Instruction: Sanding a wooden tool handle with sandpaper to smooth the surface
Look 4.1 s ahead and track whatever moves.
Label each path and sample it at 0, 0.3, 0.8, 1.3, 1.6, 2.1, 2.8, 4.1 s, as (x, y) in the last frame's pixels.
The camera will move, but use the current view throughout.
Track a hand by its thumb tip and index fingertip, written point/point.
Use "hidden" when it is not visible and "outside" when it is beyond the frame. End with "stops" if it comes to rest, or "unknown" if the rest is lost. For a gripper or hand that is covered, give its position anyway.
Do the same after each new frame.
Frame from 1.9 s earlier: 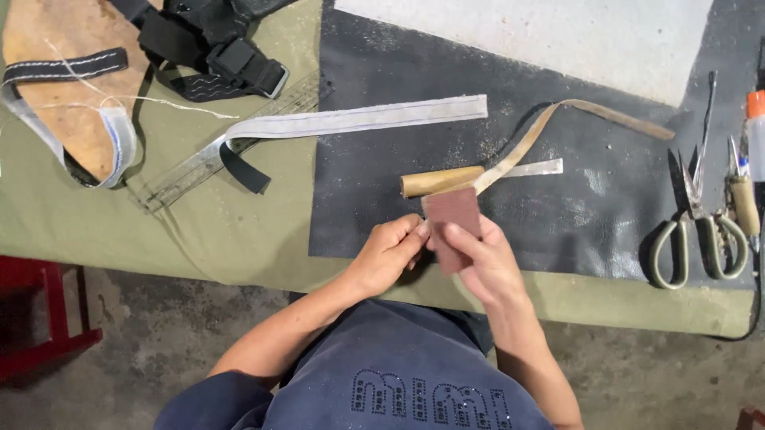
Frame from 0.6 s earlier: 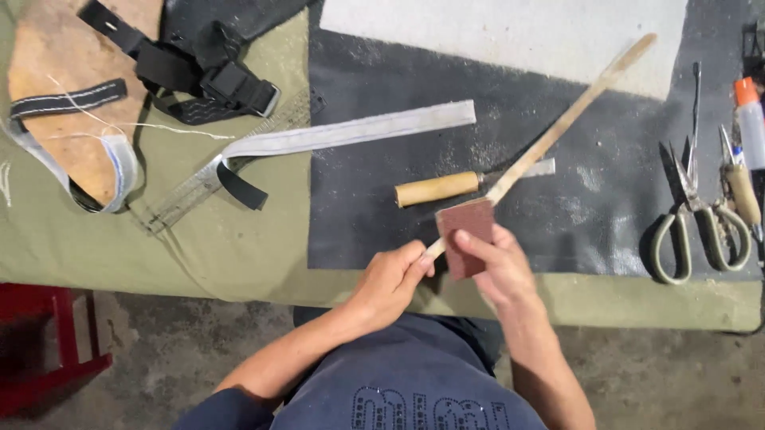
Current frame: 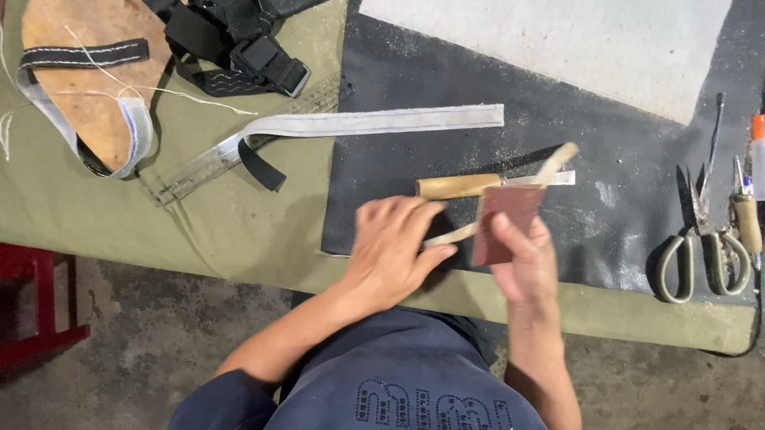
reddish-brown folded sandpaper: (507, 222) (565, 202) (614, 186) (542, 228) (529, 230) (508, 241) (553, 171) (522, 193)
long flexible tan strip: (449, 238) (463, 238) (476, 233) (470, 226) (480, 234) (478, 237) (462, 191) (468, 204)
left hand: (451, 248)/(440, 207) (436, 252)/(430, 273) (459, 239)/(467, 257) (464, 232)/(469, 247) (469, 239)/(470, 256) (471, 241)/(473, 263) (456, 198)/(463, 221) (470, 207)/(463, 191)
right hand: (496, 215)/(506, 204) (552, 192)/(561, 185) (612, 180)/(610, 184) (532, 220)/(536, 215) (519, 223)/(528, 216) (495, 237)/(503, 228) (544, 170)/(562, 161) (506, 183)/(512, 198)

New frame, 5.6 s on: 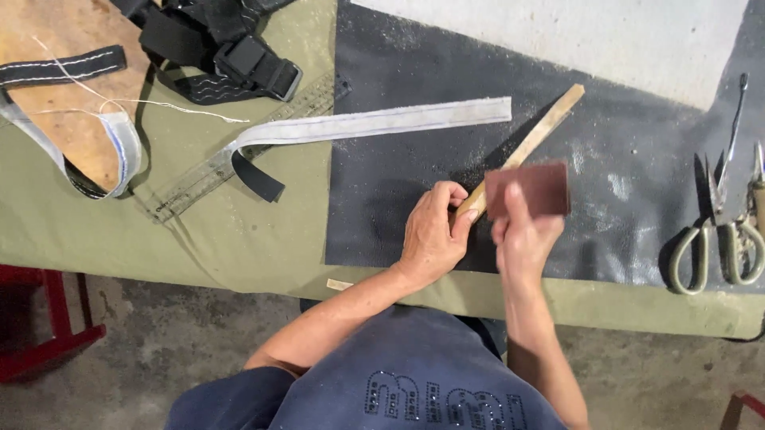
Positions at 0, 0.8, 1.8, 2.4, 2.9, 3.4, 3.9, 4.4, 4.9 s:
reddish-brown folded sandpaper: (527, 191) (542, 168) (522, 181) (555, 184) (532, 168) (572, 152) (524, 184) (545, 143) (545, 181)
right hand: (514, 184)/(508, 197) (532, 156)/(520, 175) (511, 178)/(499, 198) (539, 188)/(533, 194) (526, 163)/(529, 159) (560, 153)/(563, 139) (510, 185)/(503, 199) (531, 149)/(532, 149) (531, 175)/(520, 182)

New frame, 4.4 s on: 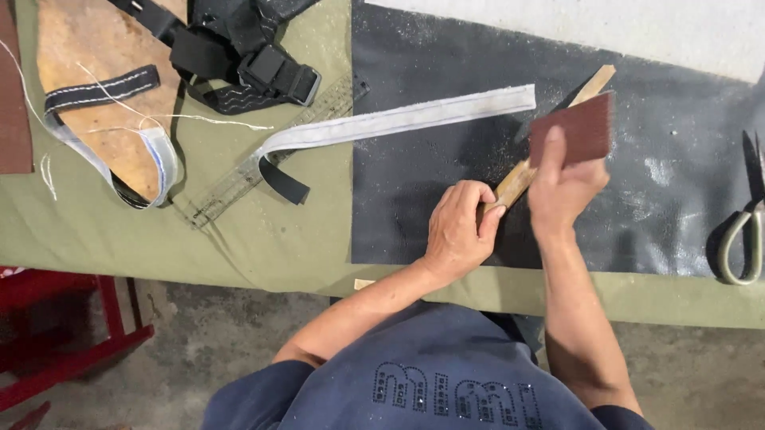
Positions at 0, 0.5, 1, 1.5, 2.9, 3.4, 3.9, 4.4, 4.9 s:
reddish-brown folded sandpaper: (570, 131) (571, 171) (559, 151) (597, 141) (595, 127) (566, 176) (539, 191) (592, 131) (548, 180)
long flexible tan strip: (504, 198) (503, 199) (503, 201) (503, 202) (508, 200) (492, 217) stops
left hand: (499, 208)/(488, 203) (499, 209)/(486, 204) (500, 210)/(488, 206) (499, 209)/(487, 207) (502, 211)/(487, 208) (488, 226)/(474, 205) (487, 230)/(477, 213) stops
right hand: (554, 138)/(556, 138) (556, 165)/(544, 173) (547, 150)/(557, 141) (584, 136)/(580, 132) (578, 133)/(580, 133) (547, 173)/(540, 184) (523, 192)/(525, 209) (578, 134)/(572, 150) (534, 184)/(530, 216)

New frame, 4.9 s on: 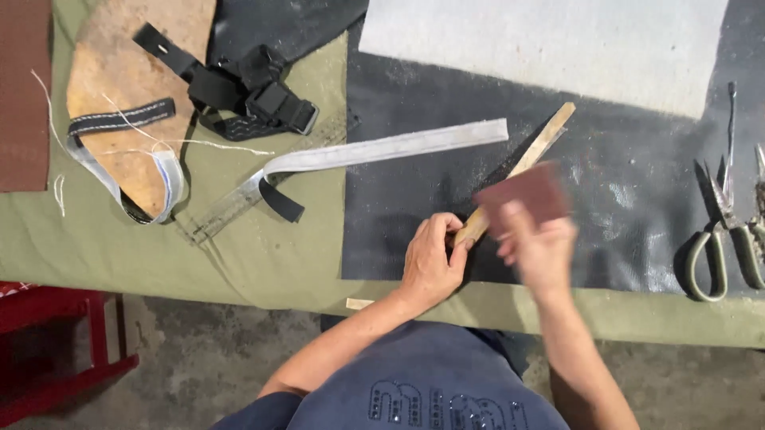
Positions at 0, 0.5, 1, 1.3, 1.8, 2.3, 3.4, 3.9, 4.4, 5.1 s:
reddish-brown folded sandpaper: (522, 198) (528, 178) (569, 158) (569, 149) (507, 202) (537, 169) (547, 177) (517, 193) (561, 166) (557, 156)
long flexible tan strip: (471, 233) (472, 233) (472, 236) (473, 236) (470, 235) (472, 233) (459, 255) (470, 233) stops
left hand: (469, 242)/(457, 229) (471, 243)/(458, 231) (472, 242)/(458, 232) (470, 242)/(458, 232) (470, 242)/(458, 231) (472, 241)/(459, 230) (453, 265)/(450, 236) (474, 242)/(460, 219) stops
right hand: (510, 202)/(508, 232) (517, 174)/(509, 212) (556, 157)/(546, 184) (553, 156)/(550, 174) (488, 203)/(495, 240) (524, 172)/(522, 210) (533, 184)/(526, 212) (504, 194)/(502, 235) (548, 173)/(539, 189) (541, 166)/(536, 194)

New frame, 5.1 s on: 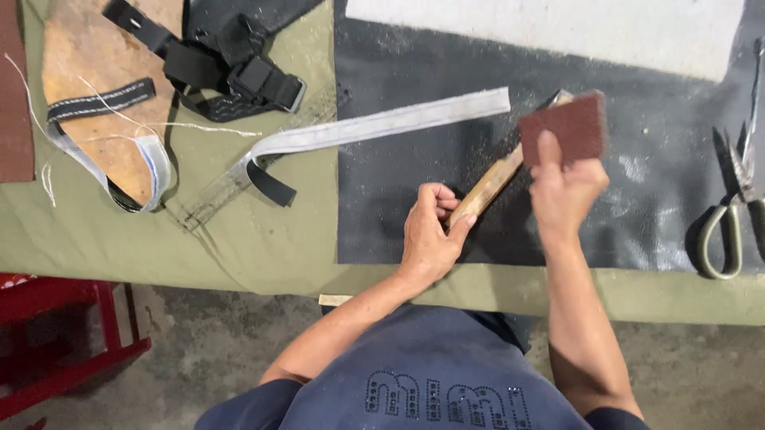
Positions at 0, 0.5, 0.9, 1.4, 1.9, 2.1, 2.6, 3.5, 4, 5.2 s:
reddish-brown folded sandpaper: (563, 130) (522, 174) (511, 173) (566, 137) (526, 183) (539, 141) (559, 150) (517, 164) (567, 131) (499, 182)
right hand: (546, 141)/(540, 171) (507, 180)/(506, 201) (502, 182)/(506, 197) (551, 140)/(546, 155) (514, 191)/(512, 208) (528, 139)/(527, 154) (545, 151)/(535, 174) (504, 163)/(512, 209) (553, 136)/(543, 149) (490, 191)/(498, 210)

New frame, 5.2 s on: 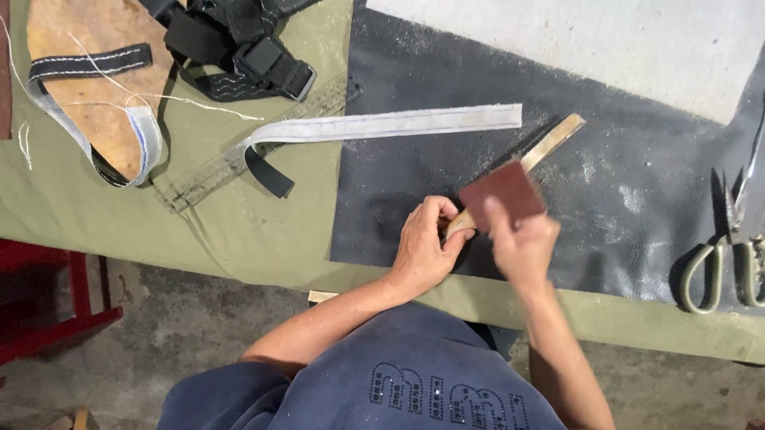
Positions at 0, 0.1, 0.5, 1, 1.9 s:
reddish-brown folded sandpaper: (502, 196) (545, 162) (564, 149) (590, 166) (585, 216)
long flexible tan strip: (461, 226) (466, 226) (467, 226) (464, 230) (483, 240)
left hand: (471, 233)/(452, 214) (474, 234)/(453, 215) (474, 236)/(452, 217) (464, 242)/(449, 214) (478, 242)/(480, 226)
right hand: (492, 204)/(498, 224) (537, 165)/(534, 181) (551, 150)/(543, 170) (577, 165)/(568, 171) (575, 222)/(571, 240)

